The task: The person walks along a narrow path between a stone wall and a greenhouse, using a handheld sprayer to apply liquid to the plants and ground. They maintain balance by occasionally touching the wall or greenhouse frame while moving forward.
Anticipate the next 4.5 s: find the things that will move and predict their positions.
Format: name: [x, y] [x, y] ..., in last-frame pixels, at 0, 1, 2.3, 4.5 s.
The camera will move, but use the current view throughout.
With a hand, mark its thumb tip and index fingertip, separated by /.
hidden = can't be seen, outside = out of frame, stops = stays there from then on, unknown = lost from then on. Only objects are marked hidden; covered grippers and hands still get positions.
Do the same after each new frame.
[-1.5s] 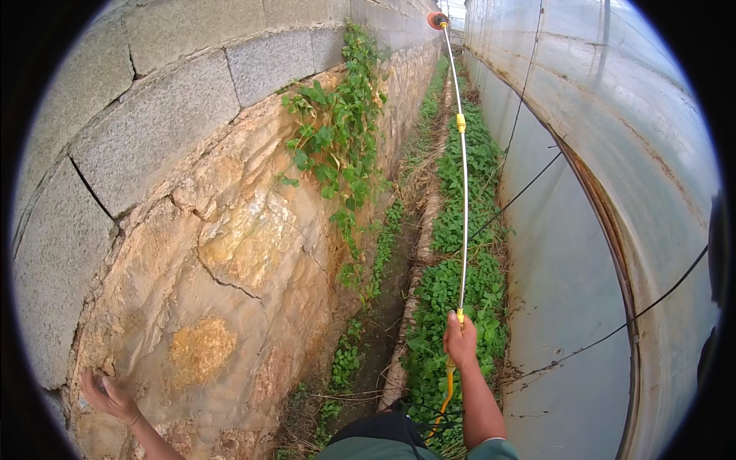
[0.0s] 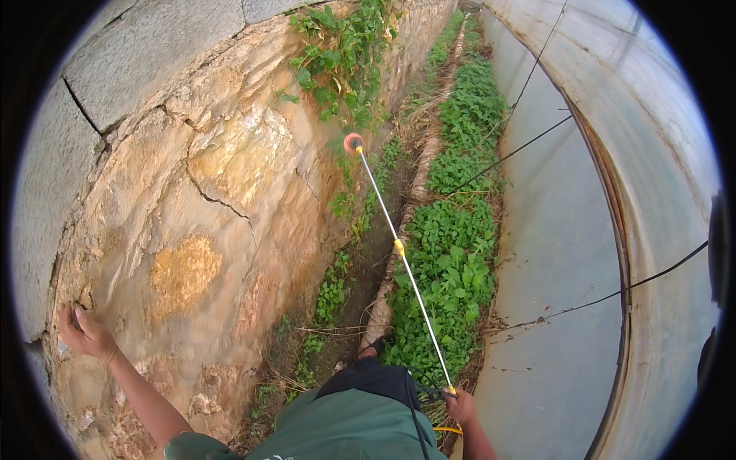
spray wand with yellow handle and red nozzle: [408, 269] [465, 328] [459, 324] [440, 301]
left hand: [75, 310]/[67, 304] [201, 94]/[198, 75] [206, 104]/[198, 90] unknown
right hand: [445, 391]/[448, 399] [457, 431]/[460, 438] [443, 416]/[447, 425] [447, 386]/[451, 395]

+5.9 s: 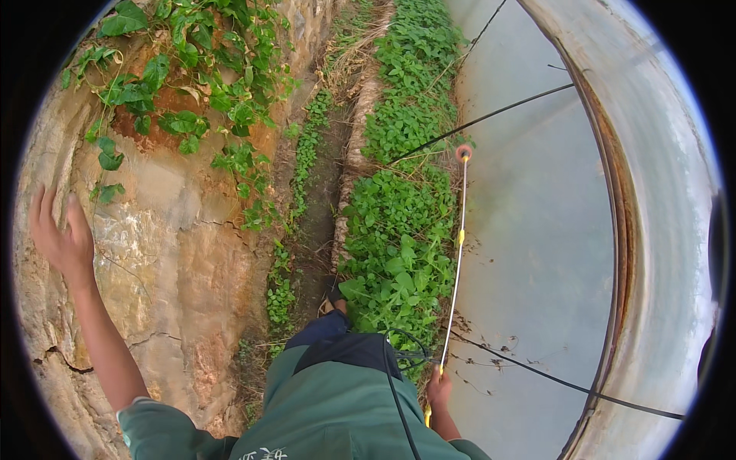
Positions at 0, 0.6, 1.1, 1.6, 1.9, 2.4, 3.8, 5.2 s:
spray wand with yellow handle and red nozzle: [459, 264] [430, 301] [444, 368] [431, 398] [413, 263] [360, 186] [428, 81] [434, 177]
left hand: [63, 201]/[50, 191] [73, 171]/[67, 162] unknown
right hand: [436, 368]/[434, 379] [415, 402]/[417, 410] outside outside [409, 377]/[417, 383] [375, 280]/[379, 291] [423, 156]/[423, 153] [422, 281]/[427, 291]

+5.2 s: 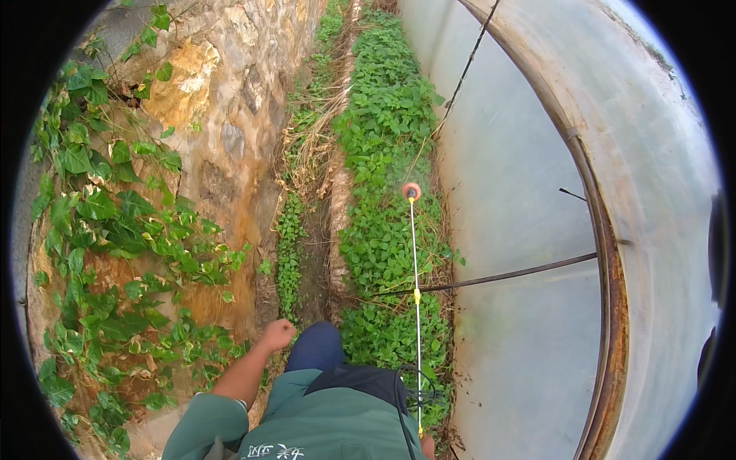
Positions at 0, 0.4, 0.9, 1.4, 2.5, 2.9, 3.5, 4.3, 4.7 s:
spray wand with yellow handle and red nozzle: [419, 315] [417, 305] [423, 255] [406, 174] [331, 66] [326, 43] [293, 31] [249, 75] [259, 93]
left hand: [292, 332]/[287, 333] [307, 320]/[304, 318] [295, 286]/[294, 286] [234, 103]/[231, 103] [217, 23]/[215, 18] [220, 15]/[219, 10] [249, 2]/[249, 2] [300, 36]/[297, 37] [451, 25]/[457, 22]
right hand: [409, 435]/[415, 439] [404, 422]/[407, 425] [405, 359]/[407, 361] [424, 276]/[422, 282] [377, 52]/[373, 57] [365, 30]/[357, 35] [316, 16]/[308, 22] [268, 49]/[260, 52] [265, 51]/[260, 53]

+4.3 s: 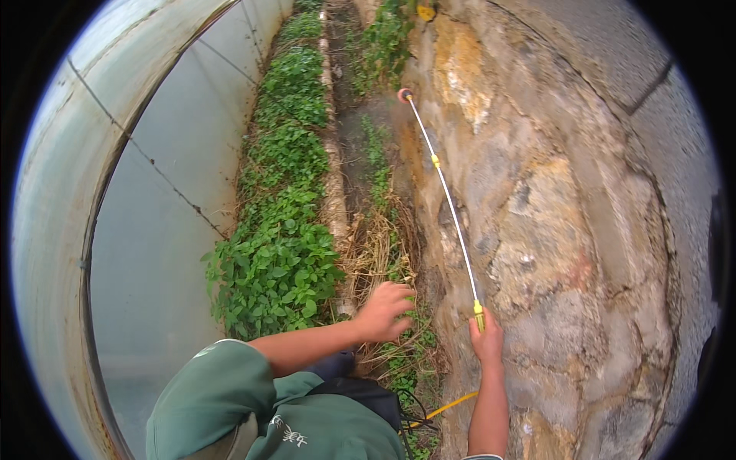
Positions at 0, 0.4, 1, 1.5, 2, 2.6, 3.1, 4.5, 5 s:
spray wand with yellow handle and red nozzle: [450, 199] [428, 202] [426, 180] [274, 160] [251, 174] [239, 257] [304, 331] [369, 388] [318, 408]
left hand: [401, 320]/[405, 309] [133, 317]/[122, 309] outside outside outside [127, 458]/[121, 457] [129, 449]/[117, 449] [127, 447]/[116, 446] outside/[115, 453]
right hand: [474, 323]/[485, 309] [480, 327]/[488, 318] [452, 294]/[461, 292] [297, 267]/[298, 273] [281, 277]/[285, 282] [294, 368]/[297, 366] [346, 430]/[348, 428] [382, 456]/outside outside

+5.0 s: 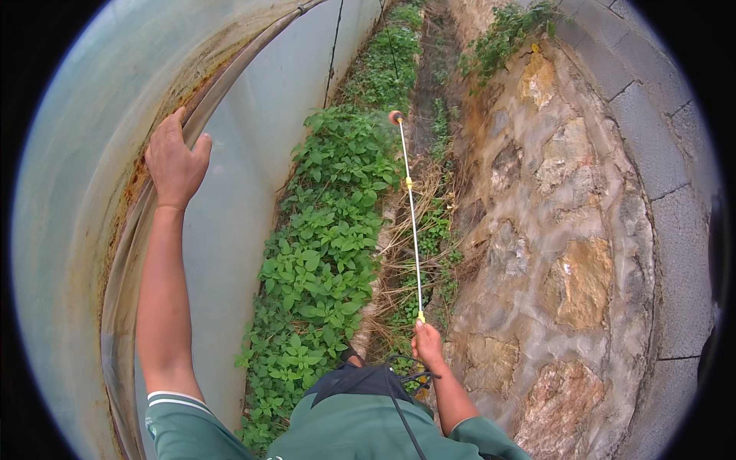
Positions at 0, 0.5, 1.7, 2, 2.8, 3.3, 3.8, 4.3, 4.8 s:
spray wand with yellow handle and red nozzle: [413, 215] [382, 225] [379, 286] [420, 269] [447, 315] [441, 342] [428, 393] [423, 369] [390, 377]
left hand: [193, 135]/[174, 115] [118, 436]/[103, 432] [116, 424]/[114, 427] [114, 424]/[112, 426] [118, 424]/[114, 426] [121, 421]/[113, 422] [119, 416]/[111, 417] [127, 439]/[112, 429] unknown
right hand: [420, 322]/[415, 334] [399, 342]/[401, 353] [386, 388]/[387, 396] [398, 376]/[393, 384] [416, 395]/[411, 403] [418, 411]/[413, 418] [416, 456]/outside [406, 448]/[402, 455] [386, 443]/[382, 448]

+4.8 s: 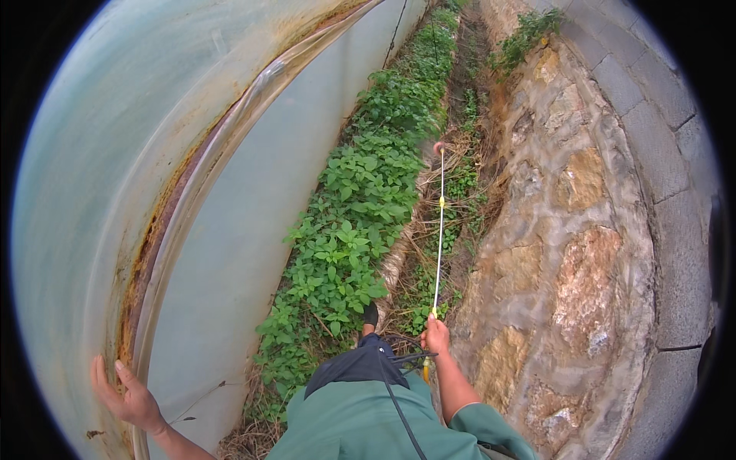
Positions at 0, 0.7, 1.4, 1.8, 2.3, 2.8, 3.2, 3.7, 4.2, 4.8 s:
spray wand with yellow handle and red nozzle: [440, 231] [405, 215] [373, 276] [414, 249] [398, 304] [444, 279] [371, 335] [408, 317] [396, 348] [377, 345]
left hand: [113, 364]/[98, 355] [123, 387]/[117, 383] [121, 386]/[116, 382] [119, 379]/[114, 376] [122, 376]/[120, 374] [130, 441]/[121, 437] outside outside outside outside
right hand: [431, 314]/[425, 326] [416, 313]/[411, 325] [395, 373]/[399, 382] [401, 364]/[399, 372] [392, 402]/[389, 411] [409, 391]/[403, 397] [383, 422]/[388, 425] [393, 405]/[391, 410] [384, 434]/[382, 441] [371, 439]/[374, 443]

